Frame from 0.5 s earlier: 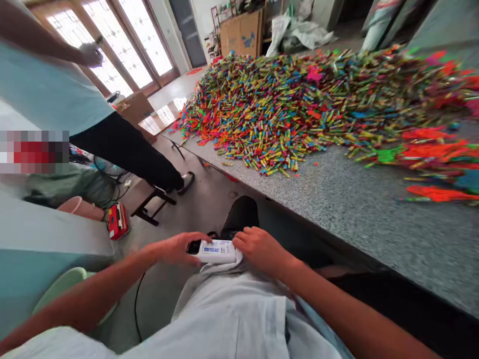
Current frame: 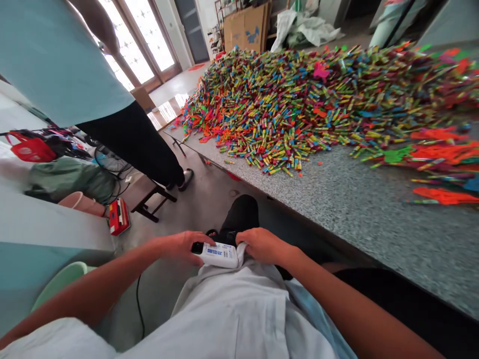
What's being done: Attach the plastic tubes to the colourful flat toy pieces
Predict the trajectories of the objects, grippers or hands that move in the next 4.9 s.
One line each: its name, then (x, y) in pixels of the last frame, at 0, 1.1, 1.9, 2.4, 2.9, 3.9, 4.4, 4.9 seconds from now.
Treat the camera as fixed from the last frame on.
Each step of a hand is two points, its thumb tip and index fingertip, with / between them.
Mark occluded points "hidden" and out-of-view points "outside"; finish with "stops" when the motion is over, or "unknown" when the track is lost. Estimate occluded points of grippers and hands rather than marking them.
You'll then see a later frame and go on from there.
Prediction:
white power bank: (219, 255) (209, 248) hidden hidden hidden hidden hidden hidden
yellow plastic tube: hidden hidden hidden hidden hidden (321, 181) (329, 189) (338, 197)
right hand: (248, 246)/(238, 248) (234, 248)/(242, 256) (225, 238)/(227, 241) (220, 249)/(223, 248) (351, 233)/(344, 240) (322, 181)/(324, 186) (333, 195)/(335, 200) (332, 195)/(335, 200)

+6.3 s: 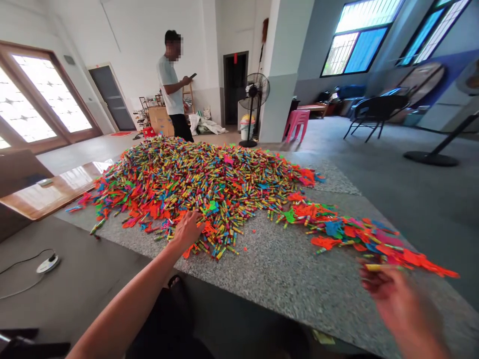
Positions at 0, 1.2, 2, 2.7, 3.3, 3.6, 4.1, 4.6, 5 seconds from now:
green and orange flat toy piece: hidden (246, 253) (252, 281) (263, 271) hidden hidden hidden hidden hidden
yellow plastic tube: (373, 267) (268, 256) (260, 265) (273, 265) hidden hidden hidden hidden hidden
orange flat toy piece: hidden (207, 229) (207, 229) (207, 229) (208, 226) (208, 236) (226, 251) (230, 253) (232, 260)
yellow-green plastic tube: hidden hidden hidden hidden hidden (238, 240) (241, 244) (244, 250) (247, 251)
left hand: (204, 223)/(202, 217) (241, 250)/(241, 249) (254, 273)/(251, 279) (234, 252)/(232, 249) (206, 228)/(204, 224) (210, 232)/(206, 231) (232, 248)/(231, 246) (234, 253)/(230, 258) (240, 260)/(233, 266)
right hand: (372, 262)/(353, 265) (274, 259)/(276, 259) (266, 266)/(259, 262) (278, 263)/(276, 260) (233, 253)/(233, 250) (237, 243)/(238, 242) (244, 246)/(241, 244) (247, 249)/(244, 249) (246, 248)/(245, 252)

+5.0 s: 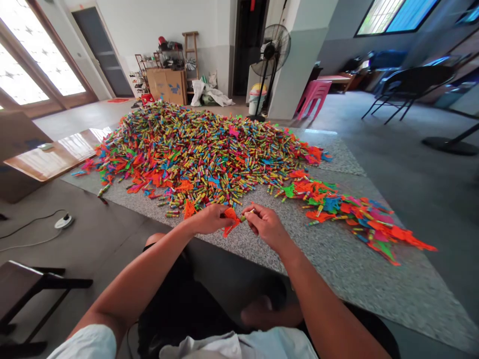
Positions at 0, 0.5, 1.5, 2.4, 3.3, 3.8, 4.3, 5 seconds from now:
orange flat toy piece: (189, 208) (189, 208) (197, 209) (215, 209) (253, 207) hidden hidden hidden
yellow striped plastic tube: hidden hidden (221, 211) (228, 213) (262, 214) hidden hidden hidden
orange flat toy piece: (185, 186) (185, 186) (185, 186) (185, 186) (185, 186) (186, 186) (200, 199) (223, 225)
left hand: (237, 223)/(230, 228) (233, 223)/(232, 217) (201, 204)/(199, 205) (222, 206)/(214, 208) (208, 201)/(204, 198) (186, 189)/(182, 185) (197, 201)/(198, 198) (225, 220)/(225, 224)
right hand: (244, 213)/(243, 217) (248, 215)/(248, 219) (219, 213)/(219, 213) (227, 216)/(227, 217) (260, 212)/(262, 217) (217, 219)/(214, 215) (226, 208)/(228, 207) (237, 219)/(233, 214)

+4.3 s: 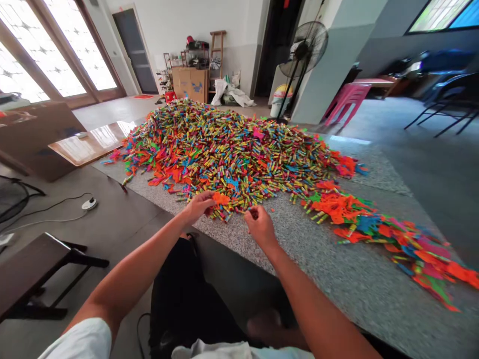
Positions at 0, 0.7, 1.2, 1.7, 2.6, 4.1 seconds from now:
orange flat toy piece: (220, 199) (244, 230) (230, 246) (258, 232) (295, 212) (295, 212)
yellow-green plastic tube: (248, 211) (254, 221) (247, 242) (267, 234) (302, 222) (302, 222)
blue flat toy piece: (233, 183) (233, 183) (233, 183) (233, 183) (233, 181) (241, 216)
blue plastic tube: hidden hidden hidden (248, 231) (265, 222) (257, 230)
left hand: (218, 202)/(217, 199) (248, 226)/(246, 229) unknown
right hand: (246, 212)/(247, 212) (260, 226)/(255, 220) (256, 253)/(251, 241) (324, 221)/(318, 219) (265, 226)/(265, 227) (257, 233)/(253, 230)

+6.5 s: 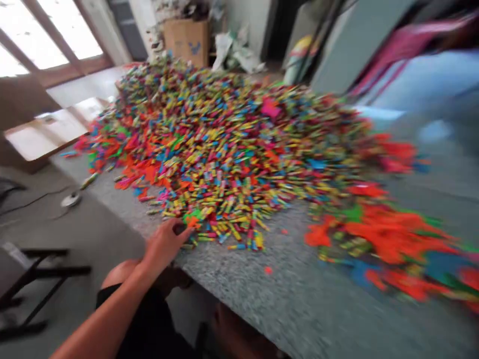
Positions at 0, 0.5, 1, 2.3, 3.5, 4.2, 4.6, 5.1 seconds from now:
green and orange flat toy piece: (195, 218) hidden hidden outside hidden hidden hidden hidden
blue-tipped plastic tube: hidden hidden outside (311, 348) hidden hidden hidden hidden
blue and orange flat toy piece: hidden hidden hidden hidden hidden hidden (154, 171) (270, 278)
yellow plastic tube: hidden hidden hidden hidden (295, 258) (293, 295) (296, 307) (286, 327)

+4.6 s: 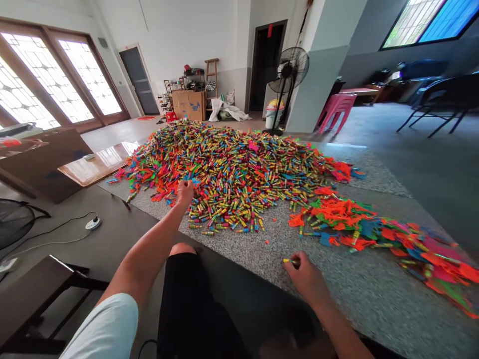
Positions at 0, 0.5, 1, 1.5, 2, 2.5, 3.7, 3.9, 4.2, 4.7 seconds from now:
blue and orange flat toy piece: (190, 182) (264, 224) (264, 223) (267, 224) (264, 228) (308, 219) hidden hidden hidden hidden
yellow plastic tube: (287, 260) (272, 236) (281, 241) (281, 241) (276, 243) hidden hidden hidden hidden hidden
pink and orange flat toy piece: hidden hidden hidden hidden hidden hidden hidden hidden (200, 174) (254, 216)
striped plastic tube: hidden hidden hidden hidden hidden hidden hidden (234, 237) (255, 241) (267, 221)
left hand: (191, 182)/(192, 184) (257, 225)/(250, 225) (266, 233)/(263, 230) (271, 235)/(267, 231) (271, 237)/(265, 233) (229, 212)/(230, 209) (208, 198)/(203, 192) unknown
right hand: (289, 261)/(292, 262) (271, 237)/(270, 235) (284, 242)/(280, 239) (282, 244)/(281, 240) (277, 246)/(275, 242) (312, 232)/(311, 234) (220, 237)/(218, 235) (236, 240)/(234, 240) (251, 239)/(252, 239) (270, 226)/(269, 225)

